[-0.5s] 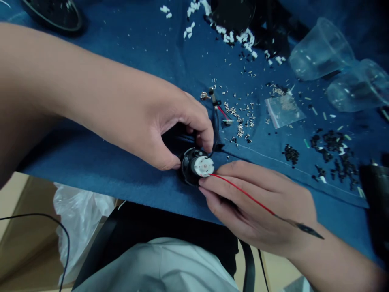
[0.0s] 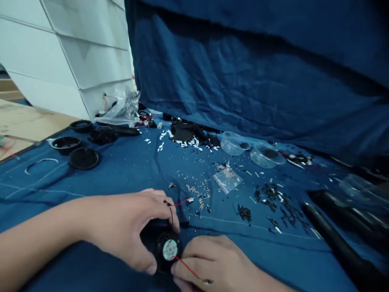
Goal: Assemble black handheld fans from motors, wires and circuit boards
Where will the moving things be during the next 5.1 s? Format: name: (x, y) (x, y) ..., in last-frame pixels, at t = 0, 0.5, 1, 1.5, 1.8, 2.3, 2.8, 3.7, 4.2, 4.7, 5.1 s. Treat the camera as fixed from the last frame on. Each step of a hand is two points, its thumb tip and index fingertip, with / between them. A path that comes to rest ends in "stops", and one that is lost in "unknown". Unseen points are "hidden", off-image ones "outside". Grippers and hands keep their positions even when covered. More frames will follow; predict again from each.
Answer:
small motor in round black fan housing with red and black wires: (168, 250) (171, 255) (170, 254) (172, 255) (166, 251) (169, 259) (171, 259) (176, 249) (176, 244) (177, 243) (179, 241)
left hand: (146, 275)/(177, 240) (176, 279)/(184, 251) (183, 290)/(173, 243) (190, 272)/(186, 262) (173, 270)/(173, 273) (165, 268)/(166, 252) (168, 270)/(171, 253) (165, 251)/(173, 239) (160, 264)/(156, 243) (168, 268)/(165, 264) (168, 264)/(168, 259)
right hand: (185, 272)/(181, 280) (201, 215)/(189, 193) (197, 228)/(193, 230) (197, 234)/(194, 221) (200, 244)/(190, 240) (200, 281)/(182, 265) (198, 269)/(186, 254) (186, 272)/(181, 263) (185, 267)/(182, 261) (185, 264)/(182, 259) (189, 256)/(185, 254)

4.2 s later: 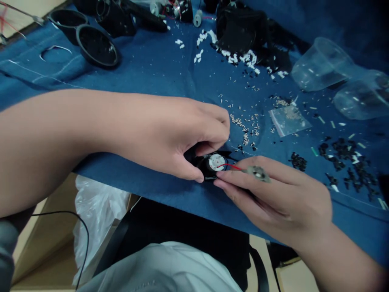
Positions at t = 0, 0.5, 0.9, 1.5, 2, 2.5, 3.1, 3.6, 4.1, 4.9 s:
black corded electric screwdriver: outside outside outside outside outside outside outside outside outside (323, 236)
left hand: (194, 175)/(193, 157) (203, 180)/(200, 177) (203, 178)/(202, 174) (202, 177)/(202, 174) (203, 180)/(202, 176) (201, 176)/(199, 179) (204, 176)/(208, 177) (206, 178)/(204, 180) (211, 182)/(206, 184) (214, 178)/(207, 169)
right hand: (220, 184)/(220, 179) (220, 182)/(220, 178) (225, 177)/(222, 175) (225, 178)/(221, 176) (224, 178)/(221, 178) (223, 180)/(221, 179) (230, 175)/(227, 170) outside outside outside/(305, 263)

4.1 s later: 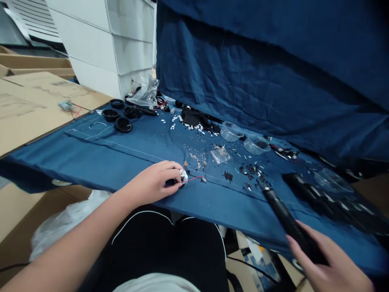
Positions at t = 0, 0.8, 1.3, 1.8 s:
black corded electric screwdriver: (292, 227) (247, 216) (277, 235) (268, 170)
right hand: (288, 236)/(293, 222) (283, 231)/(245, 241) (320, 242)/(288, 223) (251, 171)/(246, 167)

